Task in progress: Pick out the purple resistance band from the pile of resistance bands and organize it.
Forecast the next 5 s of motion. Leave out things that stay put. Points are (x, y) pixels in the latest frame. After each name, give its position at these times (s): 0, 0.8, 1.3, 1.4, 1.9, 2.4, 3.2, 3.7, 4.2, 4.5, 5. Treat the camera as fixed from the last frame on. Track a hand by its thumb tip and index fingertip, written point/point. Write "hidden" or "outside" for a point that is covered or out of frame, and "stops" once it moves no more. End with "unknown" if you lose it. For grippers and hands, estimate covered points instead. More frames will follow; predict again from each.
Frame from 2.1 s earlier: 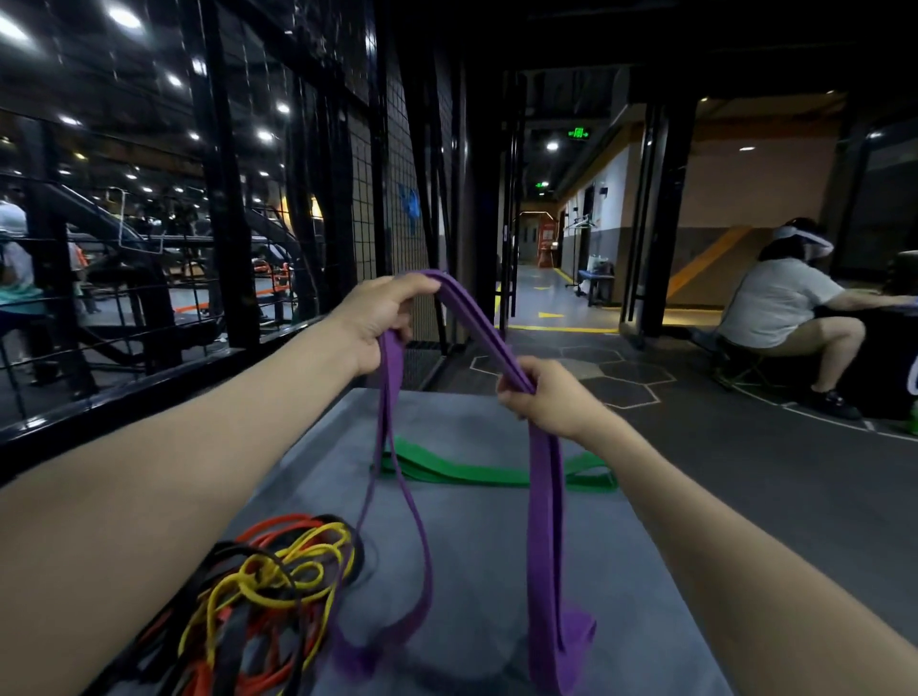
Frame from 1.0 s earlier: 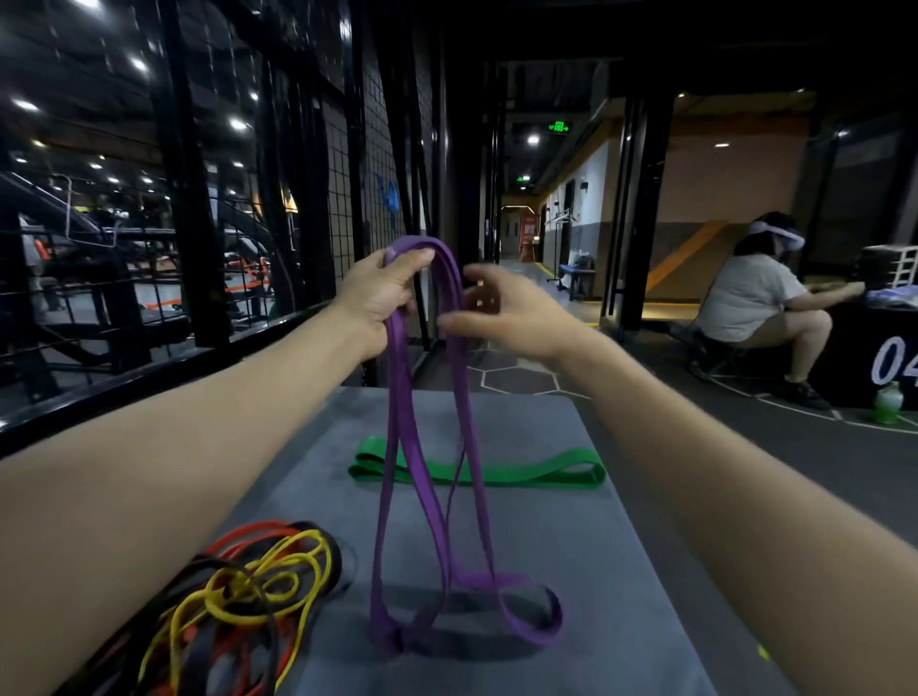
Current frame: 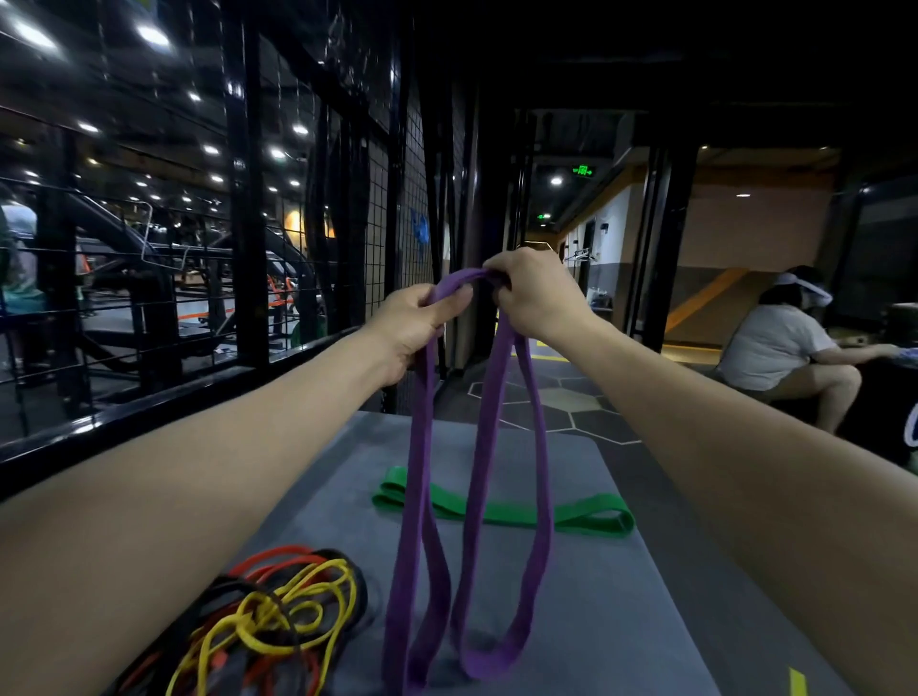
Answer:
purple resistance band: (473, 445) (459, 445) (495, 432) (513, 440) (485, 410) (497, 528) (499, 535) stops
left hand: (476, 288)/(461, 304) (502, 350)/(478, 316) (520, 443)/(508, 417) (520, 477)/(513, 447) (409, 425)/(422, 416) (489, 536)/(496, 515) (520, 552)/(515, 526) (407, 515)/(394, 503) (413, 502)/(389, 487) (406, 488)/(379, 483) (397, 519)/(361, 515)
right hand: (502, 281)/(482, 277) (494, 252)/(465, 245) (590, 265)/(566, 252) (626, 282)/(605, 271) (576, 420)/(568, 407) (638, 548)/(632, 531) (528, 545)/(524, 536) stops

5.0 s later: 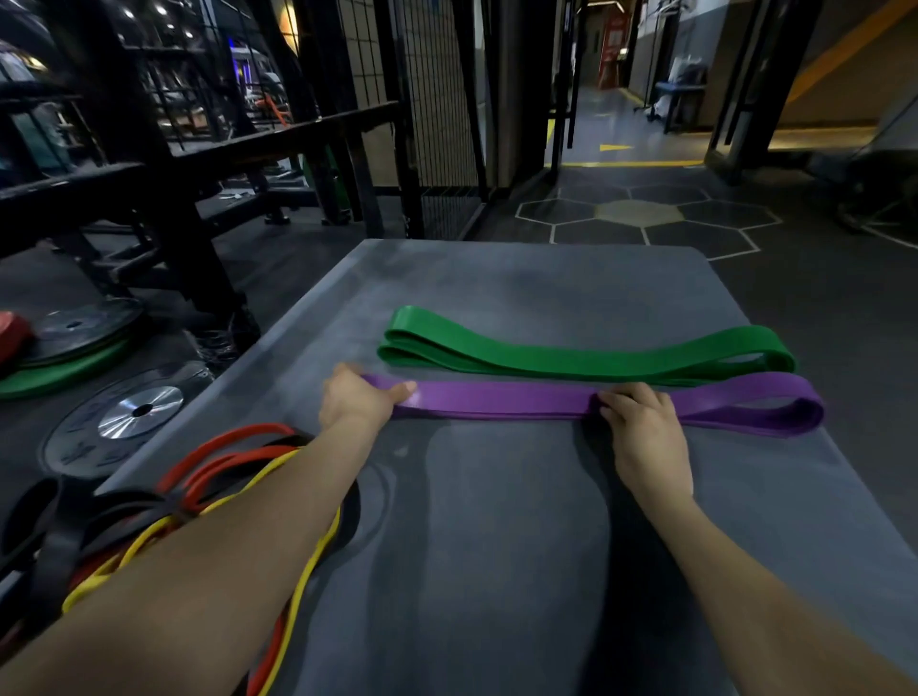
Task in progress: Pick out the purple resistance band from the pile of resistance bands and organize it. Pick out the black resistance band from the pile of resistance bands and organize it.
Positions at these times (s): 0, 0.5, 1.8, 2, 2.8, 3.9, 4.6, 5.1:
purple resistance band: (574, 400) (567, 399) (603, 400) (605, 402) (601, 399) hidden hidden hidden
black resistance band: (72, 538) (72, 538) (72, 538) (72, 538) (72, 538) (137, 574) (89, 580) (50, 622)
yellow resistance band: (294, 552) (294, 552) (294, 552) (294, 552) (294, 552) (294, 552) (168, 579) (178, 628)
left hand: (411, 379)/(362, 375) (392, 389)/(359, 384) (541, 417)/(550, 399) (536, 416)/(544, 398) (538, 413)/(550, 390) (44, 620)/outside (66, 610)/(18, 594) outside
right hand: (612, 409)/(608, 397) (610, 408)/(607, 397) (792, 426)/(831, 399) (835, 414)/(824, 399) (608, 431)/(602, 403) (45, 682)/(193, 549) (144, 563)/(152, 530) (254, 471)/(253, 477)

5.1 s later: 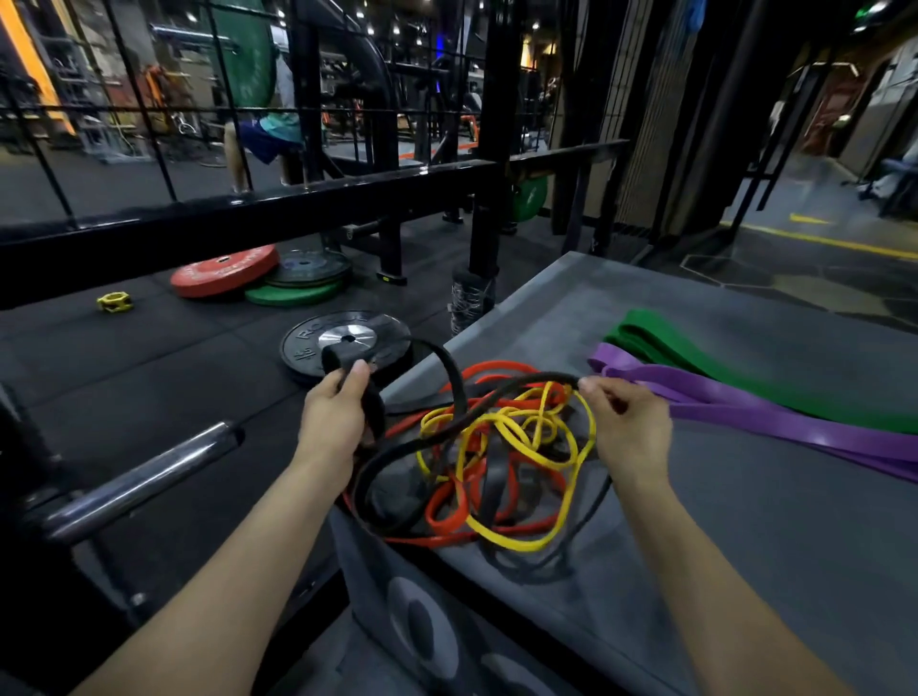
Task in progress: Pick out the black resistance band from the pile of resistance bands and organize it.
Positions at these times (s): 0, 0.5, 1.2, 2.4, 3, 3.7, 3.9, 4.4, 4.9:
black resistance band: (423, 431) (453, 414) (517, 241) (651, 287) (583, 273) (432, 452) (407, 496) (413, 501) (336, 445)
yellow resistance band: (516, 445) (516, 445) (516, 445) (516, 445) (516, 445) (522, 465) (499, 468) (505, 471) (505, 424)
left hand: (365, 355)/(384, 362) (439, 357)/(457, 364) outside (699, 394)/(656, 350) (639, 283)/(641, 272) (434, 398)/(431, 411) (407, 440)/(407, 447) (405, 435)/(406, 448) (339, 371)/(334, 382)
right hand: (587, 380)/(581, 384) (447, 405)/(468, 353) (557, 358)/(563, 356) (873, 66)/(879, 88) (848, 77)/(856, 97) (572, 451)/(564, 442) (537, 508)/(537, 505) (519, 568)/(530, 536) (544, 301)/(569, 337)

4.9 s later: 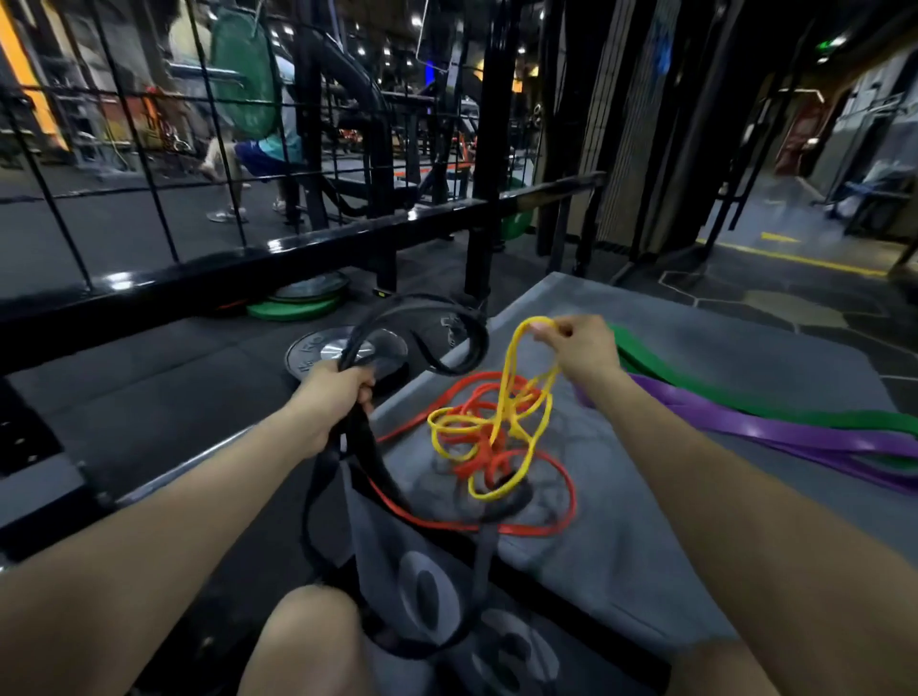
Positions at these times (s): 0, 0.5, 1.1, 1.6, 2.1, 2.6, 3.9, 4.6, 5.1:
black resistance band: (361, 438) (377, 447) (423, 384) (493, 313) (732, 235) (772, 314) (746, 305) (675, 363) (697, 366)
yellow resistance band: (499, 416) (502, 442) stops
left hand: (371, 377)/(370, 384) (400, 396)/(396, 405) (445, 309)/(435, 324) (537, 358)/(511, 353) (469, 355)/(510, 304) (509, 227)/(504, 277) (628, 211)/(590, 355) (745, 168)/(758, 154) (751, 198)/(776, 155)
right hand: (528, 322)/(547, 350) (520, 512)/(508, 424) (495, 415)/(503, 410) (723, 246)/(702, 252) (809, 212)/(778, 208) (763, 261)/(746, 267) (817, 128)/(781, 108) (816, 125)/(797, 56) (807, 51)/(779, 66)

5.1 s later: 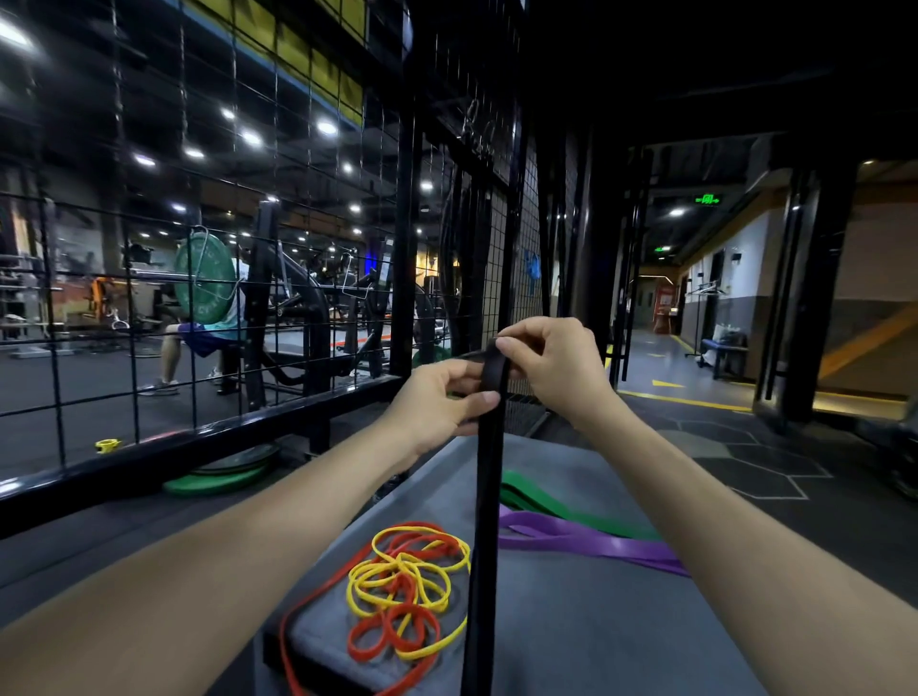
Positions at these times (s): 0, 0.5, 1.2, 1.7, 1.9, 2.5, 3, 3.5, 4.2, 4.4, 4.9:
black resistance band: (488, 488) (478, 491) (493, 472) (525, 481) (549, 483) (542, 497) (537, 476) (519, 474) (481, 491) (464, 495) (468, 500)
left hand: (496, 395)/(503, 375) (476, 377)/(475, 361) (430, 340)/(421, 328) (388, 359)/(384, 346) (403, 460)/(409, 476) (491, 397)/(501, 404) (394, 358)/(393, 371) (478, 354)/(483, 364) (408, 379)/(411, 403) (419, 400)/(427, 405) (423, 350)/(428, 370)
right hand: (500, 335)/(495, 338) (473, 364)/(470, 355) (482, 457)/(469, 453) (510, 441)/(508, 449) (526, 410)/(525, 419) (503, 404)/(504, 410) (520, 398)/(515, 410) (475, 354)/(466, 356) (466, 370)/(459, 384) (440, 358)/(425, 356) (449, 401)/(452, 402)

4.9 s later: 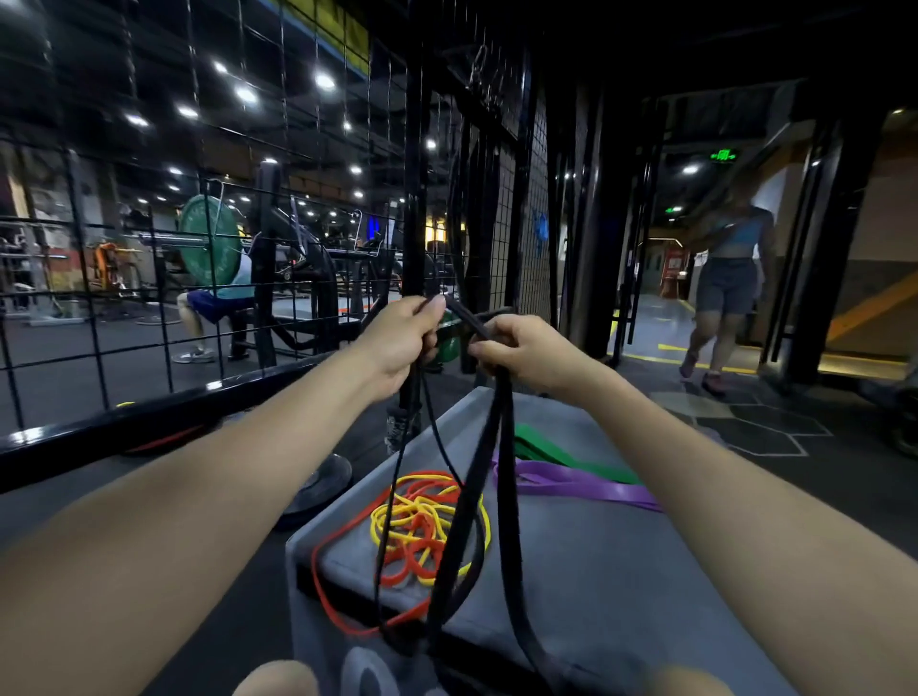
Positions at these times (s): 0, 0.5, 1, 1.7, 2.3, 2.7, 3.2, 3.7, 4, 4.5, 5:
black resistance band: (488, 438) (489, 441) (484, 445) (518, 442) (524, 444) (500, 469) (536, 571) (529, 574) (515, 559) stops
left hand: (443, 298)/(449, 316) (470, 297)/(471, 318) (444, 278)/(452, 290) (491, 267)/(498, 289) (430, 284)/(444, 302) (449, 337)/(462, 355) (555, 487)/(542, 502) (539, 508)/(534, 523) (516, 482)/(506, 510) (505, 483)/(502, 507) (513, 497)/(505, 514)
right hand: (468, 346)/(470, 348) (479, 286)/(469, 294) (491, 345)/(484, 353) (530, 319)/(520, 324) (552, 436)/(548, 435) (599, 493)/(607, 494) (572, 517)/(581, 526) (566, 523)/(586, 539) (597, 562)/(585, 549) (604, 524)/(619, 536) (615, 560)/(618, 563)

